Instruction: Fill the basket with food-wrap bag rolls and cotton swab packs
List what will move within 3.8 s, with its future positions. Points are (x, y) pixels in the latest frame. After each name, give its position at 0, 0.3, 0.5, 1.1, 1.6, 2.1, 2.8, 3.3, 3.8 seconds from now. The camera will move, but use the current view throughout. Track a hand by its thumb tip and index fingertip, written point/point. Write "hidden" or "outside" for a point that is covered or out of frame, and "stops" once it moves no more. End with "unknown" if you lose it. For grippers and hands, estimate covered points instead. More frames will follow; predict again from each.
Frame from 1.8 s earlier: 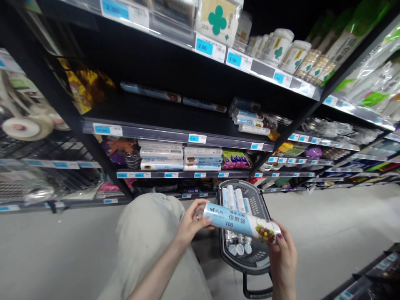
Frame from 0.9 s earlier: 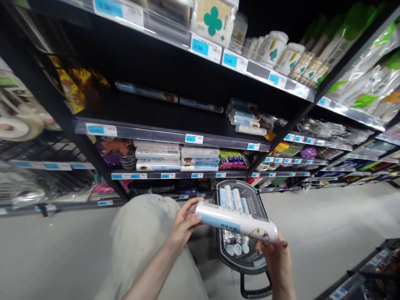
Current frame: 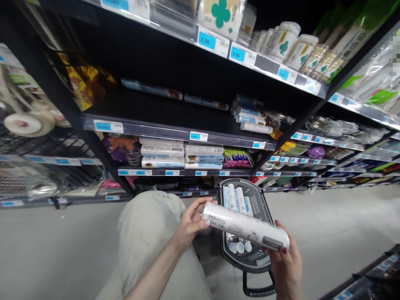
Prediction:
blue and white food-wrap bag roll: (245, 226) (245, 227) (245, 228) (244, 226) (243, 225) (242, 224) (239, 231) (237, 226) (235, 227)
left hand: (210, 222)/(210, 200) (210, 211)/(213, 202) (212, 214)/(213, 205) (208, 220)/(210, 198) (208, 215)/(211, 195) (206, 215)/(209, 194) (212, 209)/(214, 209) (209, 214)/(208, 205) (205, 214)/(206, 205)
right hand: (282, 244)/(276, 225) (279, 247)/(280, 227) (280, 248)/(279, 226) (279, 245)/(278, 226) (274, 245)/(279, 224) (280, 246)/(275, 225) (276, 249)/(271, 227) (269, 241)/(269, 221) (271, 245)/(265, 226)

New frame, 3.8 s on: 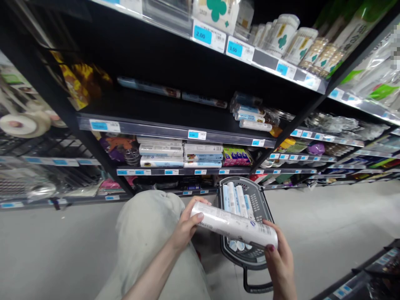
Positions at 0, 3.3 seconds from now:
blue and white food-wrap bag roll: (256, 126) (245, 107)
right hand: (270, 243)/(265, 224) (251, 126)/(251, 118)

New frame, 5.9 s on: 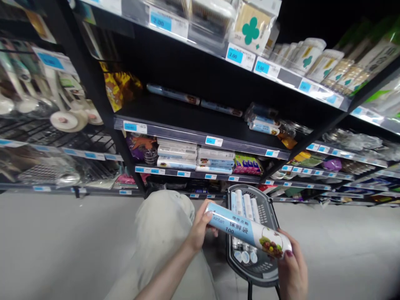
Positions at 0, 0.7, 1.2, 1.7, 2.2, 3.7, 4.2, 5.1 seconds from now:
blue and white food-wrap bag roll: (248, 230) (247, 234) (252, 236) (252, 238) (253, 242) (266, 241) (260, 241) (263, 245)
left hand: (213, 210)/(216, 210) (211, 210)/(214, 211) (218, 214)/(220, 214) (216, 226)/(221, 212) (216, 222)/(220, 212) (233, 236)/(232, 226) (234, 232)/(233, 224) (236, 234)/(233, 227)
right hand: (286, 250)/(279, 232) (282, 247)/(269, 236) (281, 256)/(281, 238) (296, 260)/(275, 238) (285, 271)/(286, 246) (265, 243)/(270, 244) (261, 242)/(265, 243) (263, 243)/(266, 245)

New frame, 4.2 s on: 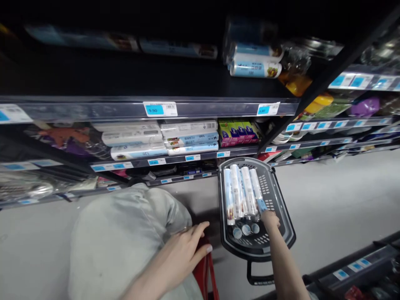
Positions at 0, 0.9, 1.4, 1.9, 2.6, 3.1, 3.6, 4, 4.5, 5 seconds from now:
blue and white food-wrap bag roll: (263, 209) (266, 212) (269, 208) (271, 204) (261, 185) (263, 183) stops
blue and white food-wrap bag roll: (256, 69) (256, 69) (256, 69) (256, 69) (256, 69) (257, 66) (255, 51) (264, 222) (196, 225) (225, 231)

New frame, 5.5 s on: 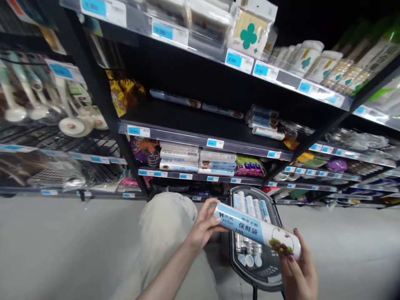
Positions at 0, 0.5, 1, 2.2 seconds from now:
blue and white food-wrap bag roll: (257, 230) (257, 231) (260, 235) (262, 239)
left hand: (221, 219)/(218, 203) (223, 220)/(219, 205) (223, 231)/(220, 206) (228, 240)/(225, 216)
right hand: (290, 251)/(295, 232) (292, 252)/(296, 233) (301, 254)/(286, 232) (298, 257)/(294, 236)

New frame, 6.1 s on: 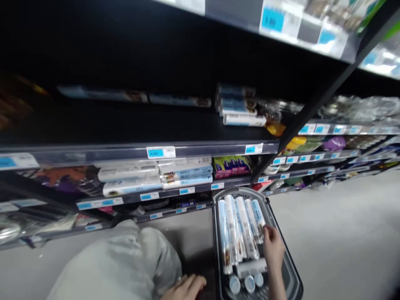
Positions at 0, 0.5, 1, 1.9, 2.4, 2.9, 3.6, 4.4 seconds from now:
blue and white food-wrap bag roll: (244, 121) (245, 118) (235, 153) outside outside outside outside outside
right hand: (263, 227)/(262, 226) (240, 119)/(234, 110) (219, 161)/(213, 135) outside outside outside outside outside

